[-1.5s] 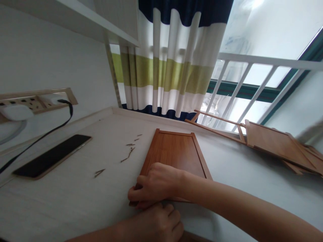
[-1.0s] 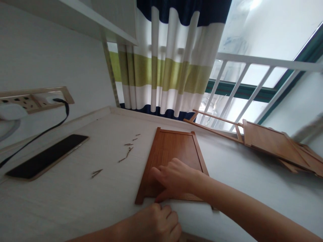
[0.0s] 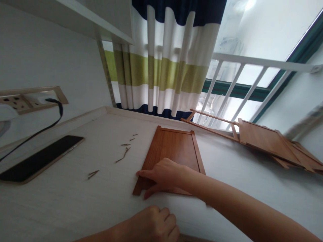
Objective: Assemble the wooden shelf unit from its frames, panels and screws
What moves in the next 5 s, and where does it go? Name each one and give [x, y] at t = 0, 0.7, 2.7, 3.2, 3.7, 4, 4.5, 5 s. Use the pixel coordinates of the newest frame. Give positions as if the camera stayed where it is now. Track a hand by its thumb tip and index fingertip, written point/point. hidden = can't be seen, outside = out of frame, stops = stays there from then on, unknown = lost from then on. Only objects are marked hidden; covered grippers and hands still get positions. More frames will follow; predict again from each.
wooden shelf panel: [173, 155] [174, 159] [205, 158] [191, 154] [188, 144] [187, 139] [198, 142] [200, 141]
ladder-like wooden side frame: [192, 239] [196, 241] outside outside outside outside outside outside
black hex key: hidden hidden hidden hidden [213, 189] [203, 180] [215, 185] hidden
left hand: [170, 232]/[167, 237] [170, 233]/[168, 240] [169, 230]/[167, 241] [176, 241]/[170, 238] unknown
right hand: [142, 201]/[138, 173] [181, 159]/[176, 157] [270, 162]/[265, 148] [223, 176]/[220, 150] [180, 179]/[189, 156] [192, 163]/[189, 152] [200, 166]/[202, 156] [200, 168]/[198, 156]

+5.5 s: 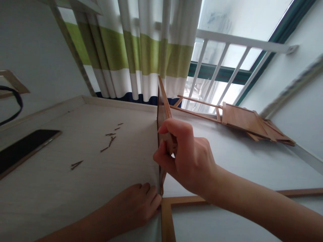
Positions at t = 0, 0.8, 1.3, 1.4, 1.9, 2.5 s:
wooden shelf panel: [164, 116] [165, 113] [168, 108] [169, 108] [170, 112] [171, 110]
ladder-like wooden side frame: [247, 196] [254, 197] [253, 197] [251, 196] [249, 195] [247, 193]
right hand: [166, 143]/[159, 132] [162, 136]/[156, 127] [166, 132]/[159, 122] [168, 132]/[159, 122] [166, 134]/[161, 124] [168, 134]/[161, 124]

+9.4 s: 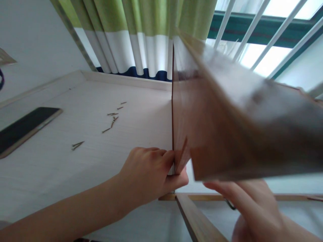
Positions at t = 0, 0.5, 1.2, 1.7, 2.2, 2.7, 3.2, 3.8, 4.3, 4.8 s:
wooden shelf panel: [202, 111] [203, 112] [203, 110] [194, 104] [196, 100] [170, 99] [171, 99] [170, 100] [170, 102] [193, 102]
left hand: [179, 164]/[168, 169] [178, 162]/[166, 174] [177, 163]/[166, 173] [178, 162]/[169, 171] [176, 158]/[169, 165] [174, 153]/[163, 166] [176, 156]/[164, 168] [179, 159]/[167, 171] [179, 162]/[166, 174] [177, 161]/[169, 171]
right hand: [209, 225]/[199, 187] [186, 192]/[183, 194] [187, 197]/[175, 194] [187, 198]/[175, 195] [181, 197]/[175, 200] [188, 199]/[174, 191] [178, 206]/[174, 197] [181, 199]/[176, 194] stops

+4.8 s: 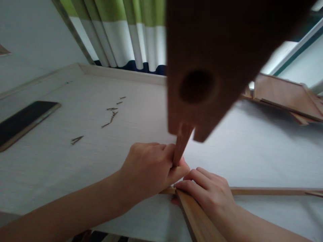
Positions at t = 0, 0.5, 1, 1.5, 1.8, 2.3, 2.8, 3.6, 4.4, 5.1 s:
wooden shelf panel: [194, 94] [202, 100] [176, 94] [174, 95] [191, 95] [202, 97] [194, 96] [172, 95] [174, 94] hidden
ladder-like wooden side frame: [252, 192] [253, 191] [252, 191] [252, 191] [252, 191] [255, 191] [253, 191] [255, 191] [255, 188] [261, 189]
left hand: [178, 155]/[169, 164] [180, 155]/[170, 166] [179, 155]/[176, 155] [179, 155]/[174, 156] [179, 155]/[169, 166] [180, 155]/[169, 169] [181, 157]/[175, 165] [185, 158]/[171, 174] [182, 147]/[167, 158] unknown
right hand: [183, 191]/[176, 189] [177, 193]/[174, 189] [177, 192]/[175, 189] [178, 193]/[178, 190] [178, 193]/[176, 190] [175, 193]/[174, 188] [178, 192]/[177, 191] [179, 193]/[172, 184] [179, 192]/[173, 191] [182, 193]/[173, 190]

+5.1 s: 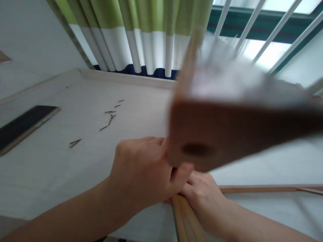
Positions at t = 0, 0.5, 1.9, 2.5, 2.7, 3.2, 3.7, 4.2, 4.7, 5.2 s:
wooden shelf panel: hidden hidden [200, 112] [200, 112] [199, 109] [196, 108] [195, 105] [187, 101] [188, 91] [184, 88]
ladder-like wooden side frame: [252, 190] [249, 190] [250, 189] [250, 189] [250, 188] [250, 189] [251, 189] [265, 192] outside outside
right hand: [177, 195]/[168, 192] [178, 194]/[167, 190] [186, 187]/[177, 191] [186, 191]/[178, 193] [185, 194]/[179, 193] [180, 192]/[177, 192] [179, 187]/[179, 190] [178, 181]/[177, 185] [176, 191]/[176, 184] [177, 186]/[179, 173]

